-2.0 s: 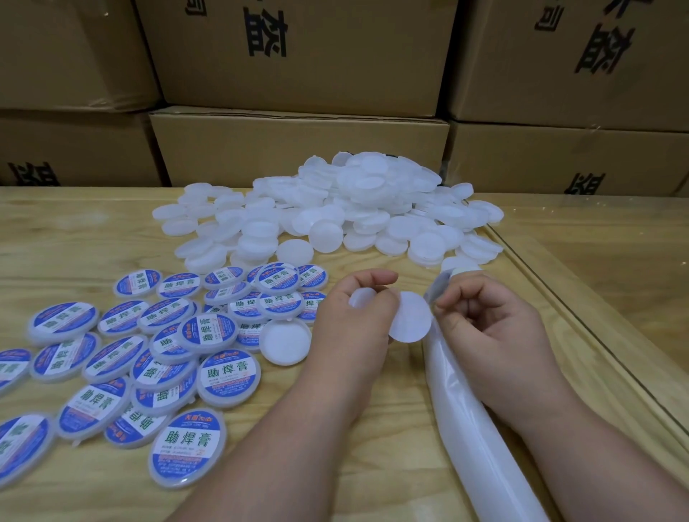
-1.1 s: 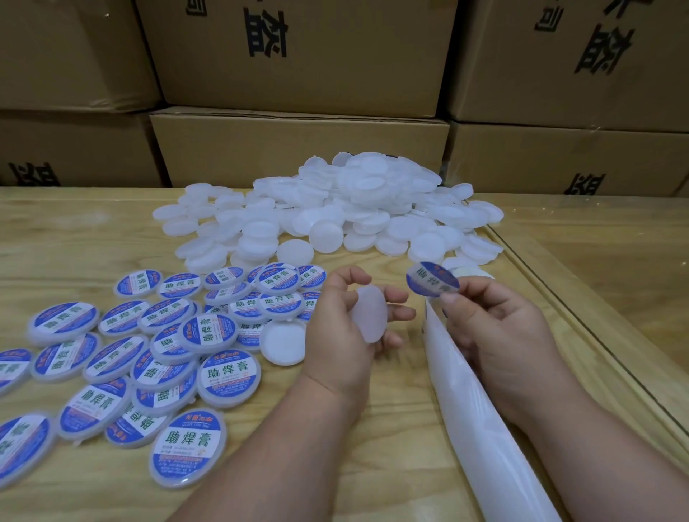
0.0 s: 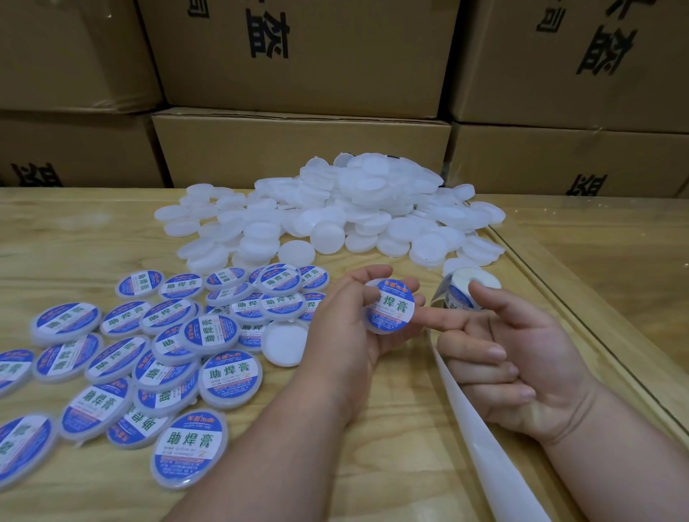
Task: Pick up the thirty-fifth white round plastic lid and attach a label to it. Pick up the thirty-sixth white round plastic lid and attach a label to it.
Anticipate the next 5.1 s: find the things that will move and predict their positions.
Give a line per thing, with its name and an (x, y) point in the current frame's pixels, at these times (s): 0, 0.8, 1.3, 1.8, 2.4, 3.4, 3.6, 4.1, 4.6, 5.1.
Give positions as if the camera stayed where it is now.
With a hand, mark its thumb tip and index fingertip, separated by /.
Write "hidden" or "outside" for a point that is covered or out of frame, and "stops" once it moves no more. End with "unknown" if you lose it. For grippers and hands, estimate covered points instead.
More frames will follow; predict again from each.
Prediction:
white round plastic lid: (388, 306) (387, 306) (379, 301) (369, 292) (371, 287) (268, 298) (256, 307) stops
round blue and white label: (391, 305) (390, 306) (381, 301) (370, 292) (375, 287) (268, 297) (256, 306) stops
handful of white plastic lids: (257, 250) (257, 250) (257, 250) (257, 250) (257, 250) (257, 250) (257, 250) (257, 250) (261, 252) (276, 242)
left hand: (375, 295)/(392, 274) (382, 294)/(393, 276) (372, 304)/(384, 273) (393, 300)/(379, 265) (365, 250)/(397, 273) (308, 265)/(330, 265) (318, 265)/(339, 259) (376, 277)/(376, 249) (237, 272)/(287, 238) (269, 267)/(289, 237)
right hand: (459, 291)/(393, 318) (463, 290)/(391, 317) (463, 289)/(388, 310) (467, 296)/(396, 292) (494, 280)/(422, 272) (454, 294)/(472, 320) (445, 292)/(452, 323) (442, 299)/(478, 337) (435, 299)/(480, 336) (431, 301)/(482, 341)

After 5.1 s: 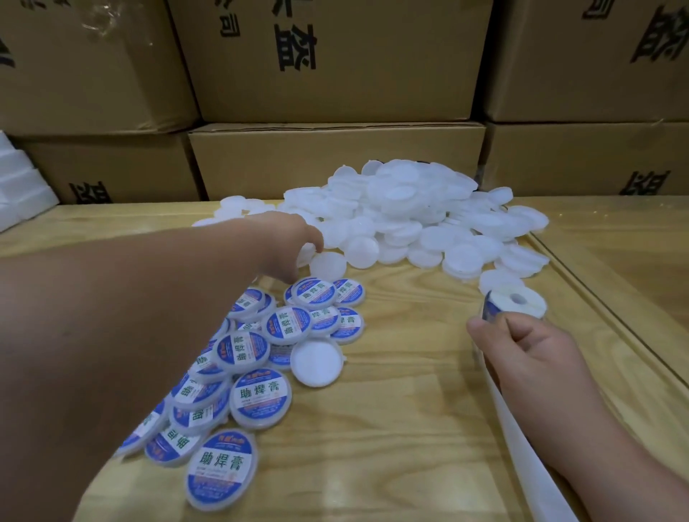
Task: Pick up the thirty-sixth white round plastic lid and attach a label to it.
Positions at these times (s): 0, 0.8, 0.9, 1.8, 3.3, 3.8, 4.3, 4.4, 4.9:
white round plastic lid: hidden (394, 255) (415, 287) (392, 339) (459, 369) (453, 361) (462, 370) stops
label roll with white backing strip: (515, 306) (520, 305) (520, 304) (514, 318) (500, 305) (502, 306) stops
handful of white plastic lids: (305, 255) (418, 269) (445, 303) (467, 335) stops
left hand: (298, 279)/(318, 249) (412, 266)/(406, 240) (442, 289)/(428, 269) (385, 298)/(405, 306) (484, 382)/(501, 377) (468, 371)/(495, 362) (532, 416)/(503, 372) (545, 436)/(505, 377) (516, 410)/(503, 370)
right hand: (467, 322)/(527, 369) (469, 319)/(519, 363) (471, 317)/(519, 362) (461, 353)/(483, 362) (503, 331)/(493, 365) (595, 320)/(575, 327) (504, 375)/(510, 399) (501, 369)/(508, 398) (511, 401)/(507, 421)

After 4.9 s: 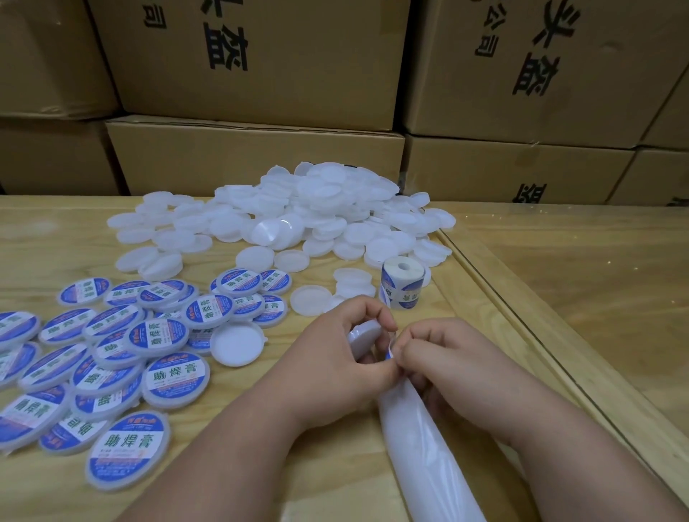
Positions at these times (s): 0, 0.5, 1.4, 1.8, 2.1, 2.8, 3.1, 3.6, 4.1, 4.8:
white round plastic lid: (364, 338) (356, 333) (356, 335) (356, 335) (328, 312) (310, 300) (316, 304) (320, 307) (326, 319) (345, 317)
round blue and white label: (391, 354) (391, 345) (390, 353) (384, 359) (367, 331) (343, 323) (342, 331) (343, 337) (364, 299) (355, 318)
left hand: (405, 364)/(396, 333) (402, 351)/(397, 327) (401, 368)/(399, 327) (386, 361)/(399, 322) (353, 338)/(370, 298) (343, 308)/(348, 284) (346, 315)/(352, 287) (347, 322)/(359, 293) (315, 300)/(340, 290) (340, 315)/(369, 293)
right hand: (400, 356)/(400, 375) (388, 365)/(390, 378) (396, 374)/(389, 359) (390, 373)/(384, 358) (418, 355)/(397, 331) (394, 322)/(385, 302) (367, 333)/(355, 322) (369, 333)/(353, 326) (381, 320)/(384, 320) (376, 324)/(366, 337)

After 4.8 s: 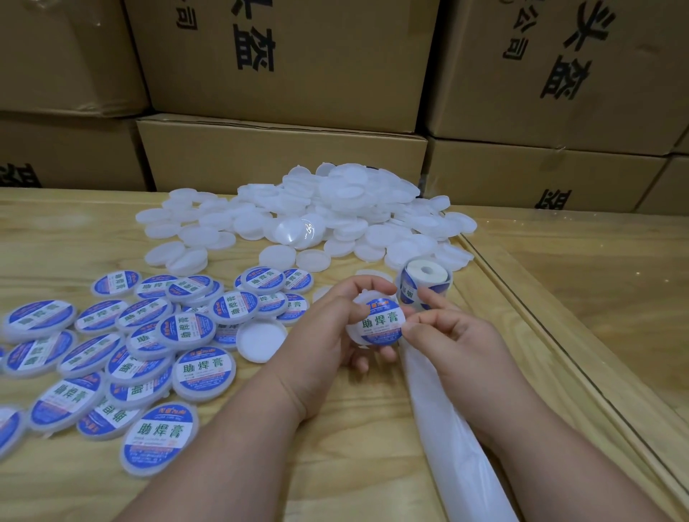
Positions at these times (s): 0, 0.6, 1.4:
white round plastic lid: (371, 319) (375, 321) (359, 301)
round blue and white label: (381, 321) (379, 322) (362, 301)
left hand: (368, 317)/(395, 296) (376, 319)/(406, 299) (376, 317)/(375, 277)
right hand: (401, 327)/(391, 340) (396, 325)/(388, 339) (392, 335)/(379, 308)

